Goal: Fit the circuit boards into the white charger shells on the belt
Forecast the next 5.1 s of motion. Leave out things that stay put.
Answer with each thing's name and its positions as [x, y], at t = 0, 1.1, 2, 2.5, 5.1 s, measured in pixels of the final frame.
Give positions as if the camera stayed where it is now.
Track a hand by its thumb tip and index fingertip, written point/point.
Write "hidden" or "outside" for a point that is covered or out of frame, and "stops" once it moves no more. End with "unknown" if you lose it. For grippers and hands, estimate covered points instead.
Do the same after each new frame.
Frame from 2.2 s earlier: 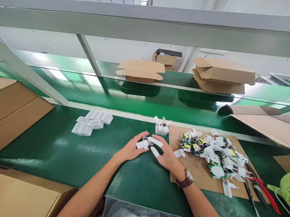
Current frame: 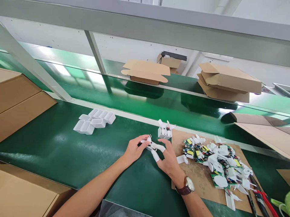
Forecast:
white charger shell: [150, 145] [152, 150] [155, 146] [151, 147] [156, 132]
left hand: [148, 140]/[150, 137] [158, 162]/[152, 138] [152, 147]/[150, 140] [151, 142]/[146, 129] [138, 147]/[135, 129]
right hand: [155, 150]/[154, 144] [157, 145]/[150, 148] [152, 150]/[157, 136] [148, 154]/[155, 135] [163, 166]/[158, 152]

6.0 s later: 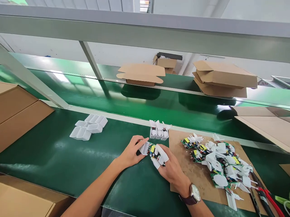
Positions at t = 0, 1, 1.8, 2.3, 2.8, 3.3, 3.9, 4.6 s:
white charger shell: [145, 148] [146, 149] [150, 151] [147, 151] [146, 151] [149, 154] [152, 150] [144, 131]
circuit board with white plug cap: [155, 151] [154, 151] [152, 151] [146, 147] [145, 149] [148, 149] [152, 150] [143, 129]
left hand: [145, 151]/[149, 138] [147, 152]/[152, 141] [148, 156]/[152, 141] [147, 157]/[143, 133] [143, 148]/[143, 147] [152, 167]/[147, 140] [146, 152]/[150, 145] [144, 134]/[141, 119]
right hand: [156, 157]/[155, 145] [156, 157]/[159, 141] [158, 154]/[154, 145] [152, 156]/[147, 150] [151, 155]/[147, 149] [154, 151]/[149, 148] [152, 154]/[155, 143] [151, 160]/[152, 144]

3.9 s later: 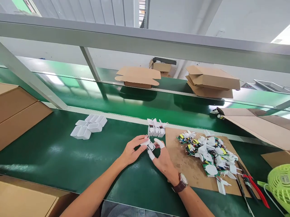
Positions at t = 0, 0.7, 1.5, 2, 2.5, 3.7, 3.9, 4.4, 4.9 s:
white charger shell: [150, 146] [142, 129] [145, 131] stops
circuit board with white plug cap: [150, 145] [141, 127] hidden hidden hidden hidden hidden hidden hidden
white charger shell: hidden [106, 121] [118, 124] [137, 141] [137, 145] [141, 145] stops
circuit board with white plug cap: hidden hidden [186, 140] [182, 140] [155, 155] [150, 147] stops
left hand: [145, 146]/[149, 140] [143, 131]/[140, 118] [116, 128]/[115, 128] [138, 145]/[137, 144] [139, 151]/[140, 141] [142, 149]/[144, 136] [143, 150]/[144, 136] stops
right hand: [151, 149]/[153, 139] [150, 155]/[150, 140] [153, 152]/[149, 143] [189, 143]/[177, 133] [157, 158]/[151, 147] [155, 154]/[153, 140] stops

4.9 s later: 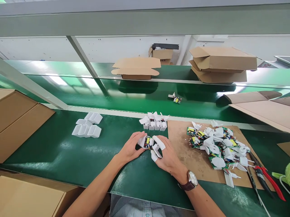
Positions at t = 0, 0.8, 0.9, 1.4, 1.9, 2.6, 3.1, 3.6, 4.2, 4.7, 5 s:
white charger shell: [142, 142] [136, 149] [133, 147] [125, 148] [126, 150] [122, 155] [135, 138] [135, 136] [134, 145] [130, 170] [128, 163]
circuit board with white plug cap: [150, 143] [145, 142] [145, 142] [146, 143] [145, 141] [141, 139] [142, 140] [143, 141] [141, 140] hidden hidden
circuit board with white plug cap: [176, 99] [176, 99] [176, 99] [157, 98] [191, 138] hidden hidden hidden hidden hidden hidden
left hand: [146, 146]/[145, 133] [146, 150]/[144, 132] [146, 150]/[144, 131] [147, 154]/[148, 136] [146, 149]/[147, 135] [140, 143]/[139, 126] [139, 141]/[139, 133] [135, 138]/[140, 136] [134, 136]/[138, 137] [149, 153]/[142, 136] [145, 146]/[140, 132]
right hand: [156, 148]/[153, 135] [165, 129]/[165, 116] [170, 115]/[170, 104] [159, 101]/[161, 97] [201, 137]/[195, 133] [147, 145]/[140, 139] [148, 146]/[142, 142] [149, 148]/[143, 143] [148, 147]/[144, 142] [151, 140]/[145, 139] [147, 145]/[144, 139]

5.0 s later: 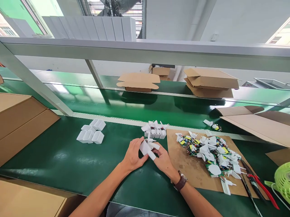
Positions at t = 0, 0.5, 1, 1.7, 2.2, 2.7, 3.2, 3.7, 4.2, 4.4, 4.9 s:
white charger shell: [153, 134] [153, 134] [152, 112] [125, 104] stops
white charger shell: [147, 133] [147, 133] [148, 112] [122, 104] stops
white charger shell: [145, 148] [146, 130] [146, 108] [120, 105] stops
circuit board with white plug cap: [215, 127] [215, 127] [215, 127] [215, 127] [190, 122] [184, 123] [157, 147] [155, 144] [154, 138] stops
white charger shell: hidden hidden hidden hidden [123, 127] [113, 134] [140, 138] [142, 145] [145, 144] stops
row of white chargers: [155, 131] [153, 130] [153, 110] [125, 103] stops
left hand: [147, 152]/[143, 138] [141, 133]/[136, 122] [144, 114]/[140, 106] [113, 119]/[107, 117] [122, 127]/[121, 123] [117, 134]/[114, 139] [145, 141]/[141, 142] [144, 154]/[145, 136] [146, 150]/[148, 135] [146, 150]/[149, 136] [146, 150]/[150, 138]
right hand: [149, 150]/[146, 145] [163, 140]/[167, 130] [159, 119]/[160, 111] [158, 126]/[158, 118] [178, 120]/[180, 116] [179, 123]/[180, 119] [162, 143]/[158, 137] [161, 151]/[157, 139] [158, 152]/[156, 141] [158, 152]/[157, 140] [157, 151]/[157, 139]

